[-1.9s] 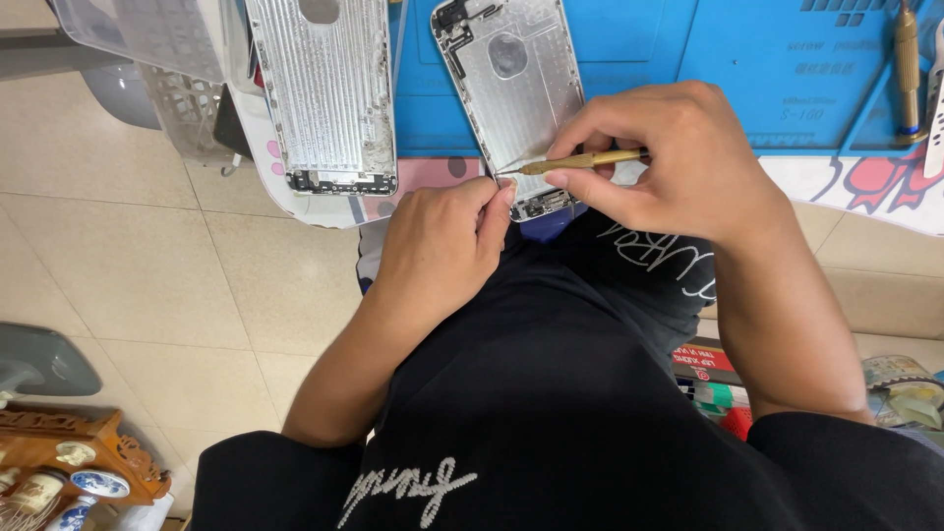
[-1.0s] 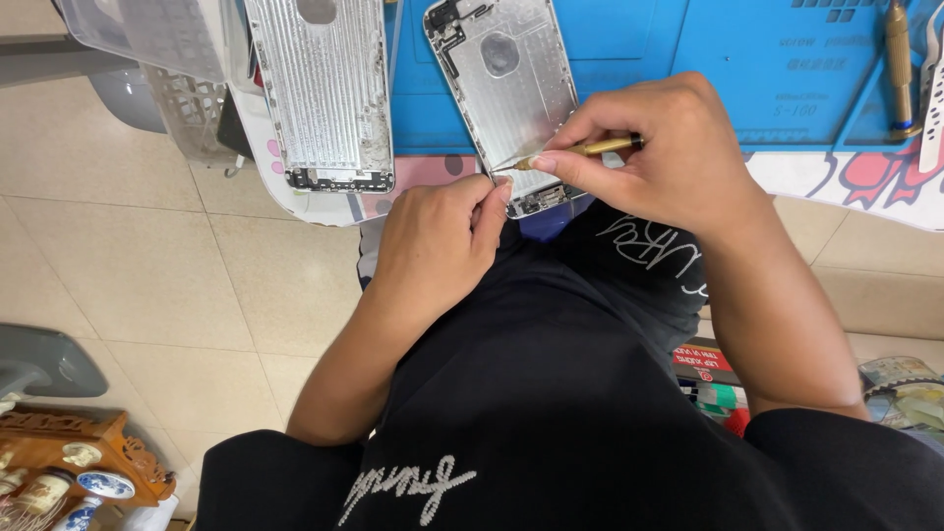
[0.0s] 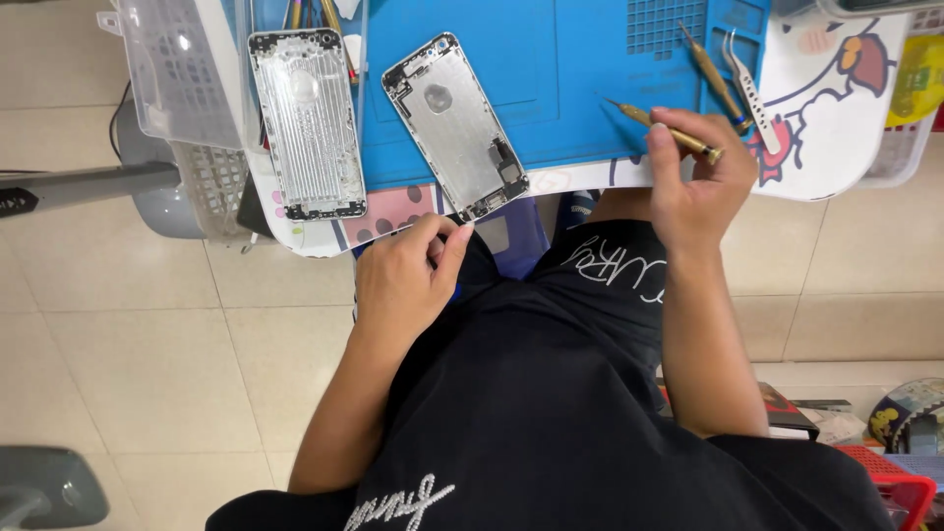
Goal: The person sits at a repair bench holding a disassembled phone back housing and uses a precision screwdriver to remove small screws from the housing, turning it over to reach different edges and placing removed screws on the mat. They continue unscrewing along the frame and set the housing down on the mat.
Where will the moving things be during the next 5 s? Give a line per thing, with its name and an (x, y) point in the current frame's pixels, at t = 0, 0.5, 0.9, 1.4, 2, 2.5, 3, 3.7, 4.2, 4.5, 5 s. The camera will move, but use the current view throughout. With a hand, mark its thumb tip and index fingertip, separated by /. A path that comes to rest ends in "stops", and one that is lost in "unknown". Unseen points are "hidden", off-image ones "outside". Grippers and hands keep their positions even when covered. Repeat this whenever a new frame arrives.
silver phone back housing with black components: (454, 128) (454, 128) (454, 128) (454, 128) (454, 128) (454, 128) (454, 128) (454, 128) (454, 126) (452, 142) (517, 222)
gold precision screwdriver: (671, 133) (691, 170) (655, 335) (647, 354) (656, 381) (656, 377) (649, 370) (624, 233) (541, 137) (553, 124) (642, 199)
left hand: (468, 228)/(455, 238) (501, 278)/(489, 268) (568, 384)/(545, 348) (561, 404)/(542, 394) (558, 396)/(535, 387) (557, 400)/(538, 392) (555, 406)/(533, 381) (470, 227)/(448, 223) (465, 201)/(454, 184) (465, 195)/(472, 203) (508, 271)/(507, 270)
right hand: (657, 128)/(661, 114) (712, 165)/(694, 158) (680, 336)/(649, 322) (666, 356)/(637, 340) (668, 383)/(644, 366) (668, 378)/(642, 363) (664, 373)/(637, 356) (617, 234)/(617, 221) (534, 144)/(523, 120) (552, 134)/(542, 108) (651, 220)/(641, 189)

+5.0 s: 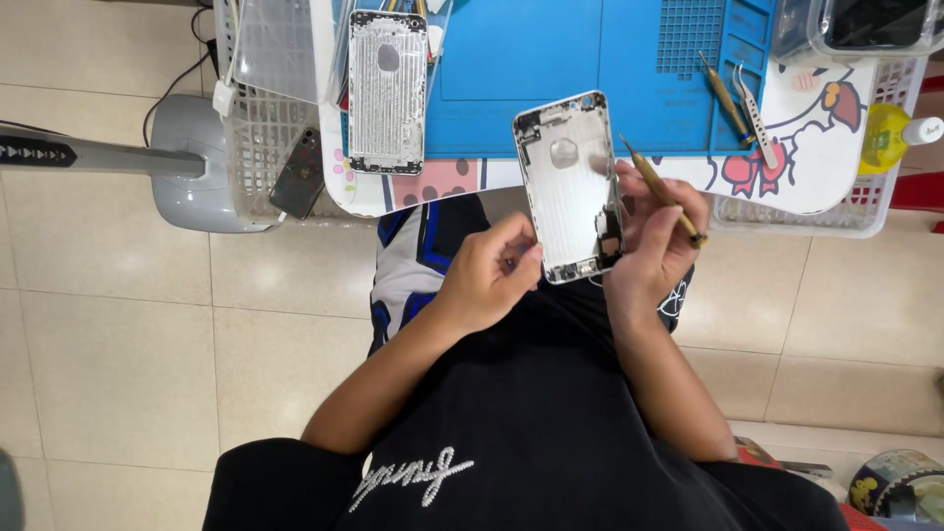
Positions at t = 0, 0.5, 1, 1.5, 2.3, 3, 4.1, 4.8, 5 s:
silver phone back housing with black components: (569, 187) (579, 271) (547, 285) (537, 270) (557, 273) (558, 274) (550, 268) (531, 261) (524, 254)
gold precision screwdriver: (664, 193) (690, 297) (681, 350) (628, 415) (613, 406) (609, 404) (583, 381) (564, 366) (558, 360)
left hand: (544, 250)/(540, 253) (518, 269)/(569, 233) (469, 263)/(609, 253) (458, 228)/(591, 228) (500, 227)/(619, 236) (499, 236)/(613, 252) (487, 221)/(601, 232) (474, 211)/(573, 226) (470, 204)/(569, 220)
right hand: (671, 210)/(663, 185) (708, 320)/(693, 284) (714, 384)/(681, 351) (629, 415)/(630, 397) (590, 411)/(598, 375) (586, 407)/(596, 374) (557, 401)/(577, 352) (537, 377)/(564, 342) (533, 375)/(559, 345)

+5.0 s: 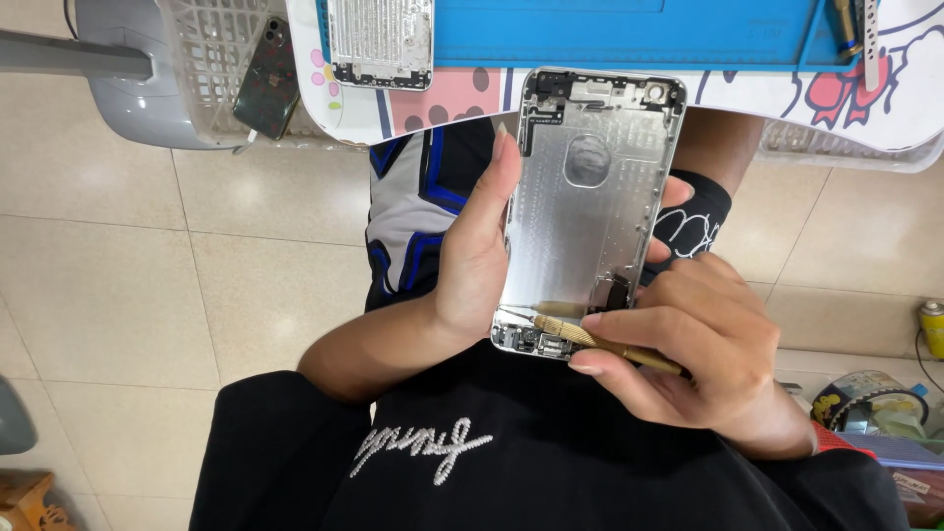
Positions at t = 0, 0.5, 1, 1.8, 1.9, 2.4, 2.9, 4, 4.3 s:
silver phone back housing with black components: (587, 217) (563, 199) (567, 190) (546, 154) (551, 158) (563, 196) (608, 266) (611, 325) (589, 271)
gold precision screwdriver: (599, 341) (577, 323) (592, 315) (775, 256) (755, 249) (765, 250) (787, 195) (834, 217) (708, 313)
left hand: (494, 134)/(625, 162) (472, 122)/(600, 146) (476, 122)/(607, 129) (470, 87)/(591, 73) (483, 88)/(594, 78) (502, 194)/(565, 74) (605, 369)/(559, 183) (597, 240)/(687, 296) (523, 172)/(643, 211)
right hand: (565, 356)/(602, 323) (554, 333)/(574, 310) (564, 313)/(586, 296) (769, 257)/(782, 241) (748, 254)/(756, 239) (770, 259)/(771, 237) (762, 252)/(781, 178) (872, 256)/(826, 231) (713, 312)/(714, 286)

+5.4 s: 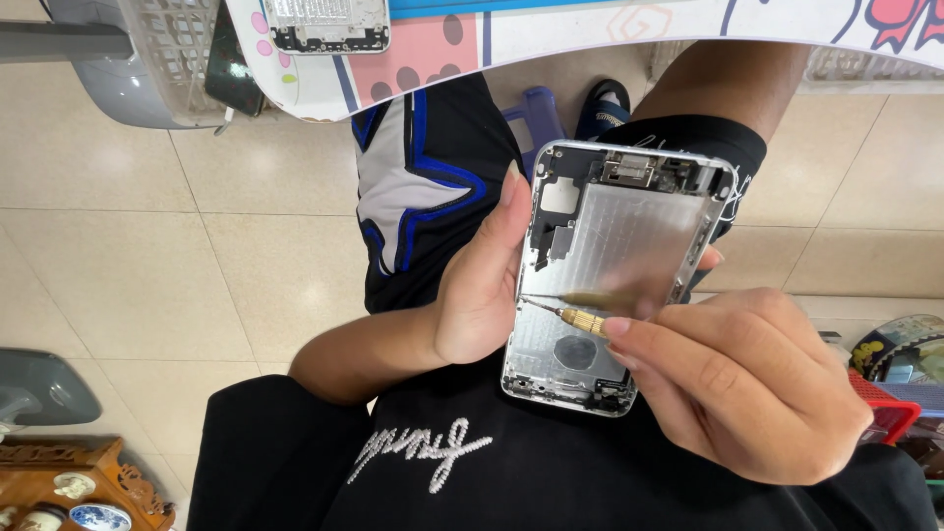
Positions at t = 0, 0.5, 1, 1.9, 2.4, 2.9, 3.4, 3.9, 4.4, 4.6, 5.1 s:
silver phone back housing with black components: (611, 277) (604, 274) (588, 261) (574, 249) (573, 255) (575, 254) (570, 249) (563, 251) (561, 247) (560, 249) (556, 240)
gold precision screwdriver: (617, 330) (612, 327) (598, 316) (586, 309) (584, 312) (584, 311) (577, 300) (565, 299) (570, 298) (564, 298) (613, 301)
left hand: (512, 171)/(664, 207) (505, 165)/(660, 211) (481, 154)/(646, 186) (462, 139)/(615, 187) (463, 147)/(628, 184) (462, 146)/(622, 198) (461, 154)/(569, 186) (457, 157)/(563, 175) (451, 145)/(615, 170) (455, 149)/(609, 165) (451, 136)/(615, 154)
right hand: (608, 342)/(624, 320) (604, 338)/(620, 317) (595, 333)/(589, 325) (576, 323)/(566, 294) (580, 328)/(590, 294) (573, 339)/(585, 284) (576, 322)/(574, 268) (569, 322)/(564, 280) (564, 322)/(572, 260) (566, 325)/(571, 274) (615, 320)/(645, 264)

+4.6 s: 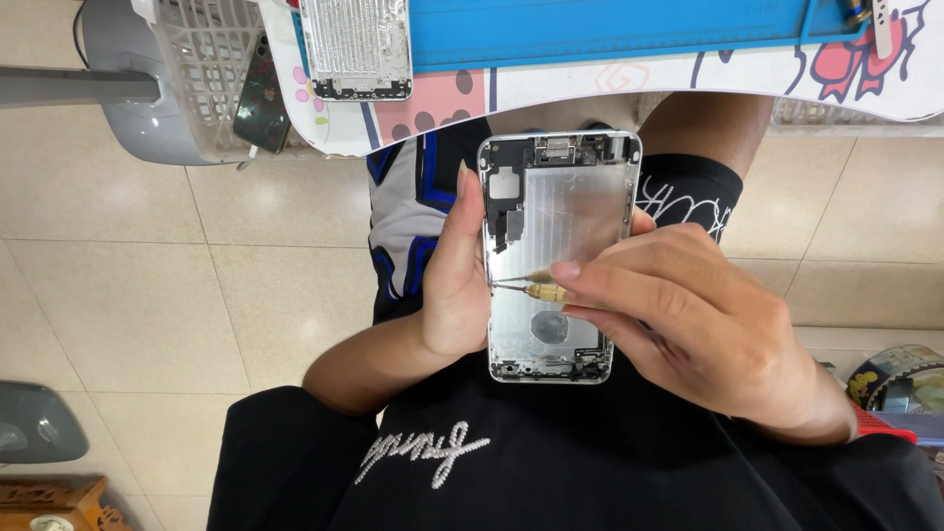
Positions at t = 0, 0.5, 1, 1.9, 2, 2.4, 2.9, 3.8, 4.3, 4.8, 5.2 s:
silver phone back housing with black components: (556, 257) (552, 247) (510, 229) (506, 233) (505, 235) (547, 262) (579, 294) stops
gold precision screwdriver: (561, 295) (603, 297) (701, 9) (679, 12) (686, 14) (620, 276) (587, 306) stops
left hand: (463, 169)/(598, 183) (460, 158)/(602, 173) (430, 148)/(556, 151) (427, 152)/(550, 151) (421, 151)/(550, 153) (465, 173)/(592, 182) (490, 202)/(623, 230) (485, 214)/(572, 221) (487, 210)/(572, 228) (485, 207)/(566, 226) (486, 209)/(574, 219)
right hand: (563, 322)/(566, 271) (606, 317)/(628, 260) outside (671, 13)/outside (673, 11)/outside (623, 280)/(624, 236) (610, 330)/(601, 299) (610, 332)/(614, 300) (609, 327)/(610, 299) stops

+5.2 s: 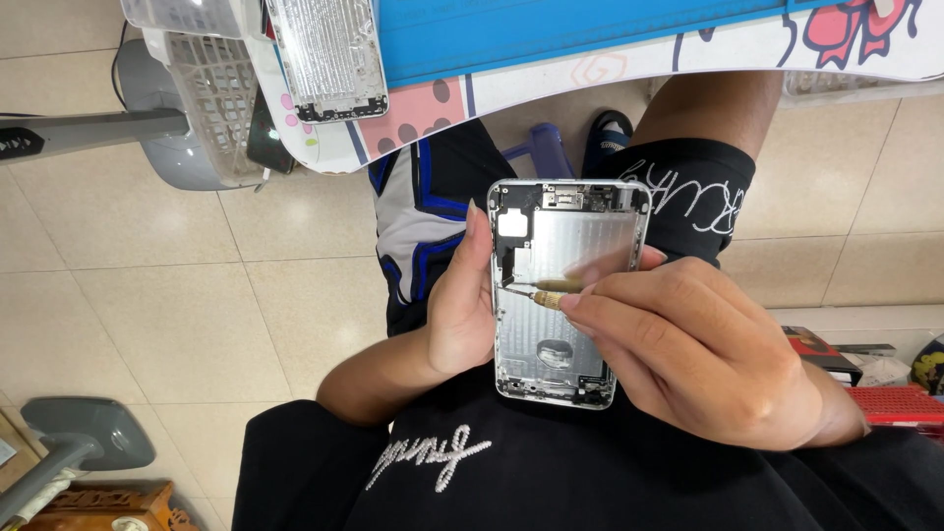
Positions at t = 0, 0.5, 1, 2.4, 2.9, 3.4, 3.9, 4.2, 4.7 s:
silver phone back housing with black components: (562, 292) (554, 281) (553, 280) (540, 268) (540, 268) (538, 269) (537, 269) (537, 267) (546, 281)
gold precision screwdriver: (561, 302) (562, 299) (557, 295) (545, 283) (542, 283) (531, 284) (530, 286) (548, 281) (652, 268)
small metal bracket: hidden hidden hidden hidden hidden hidden (478, 283) (471, 282) (544, 265)
left hand: (471, 216)/(556, 220) (461, 211)/(552, 216) (466, 209)/(545, 210) (449, 208)/(532, 200) (449, 207)/(531, 196) (446, 203)/(538, 199) (444, 202)/(535, 197) (446, 195)/(542, 189) (538, 291)/(600, 206)
right hand: (585, 320)/(578, 295) (563, 321)/(562, 281) (570, 301)/(562, 277) (554, 299)/(523, 259) (550, 294)/(521, 256) (538, 298)/(512, 263) (541, 295)/(530, 265) (556, 296)/(546, 256) (636, 280)/(645, 220)

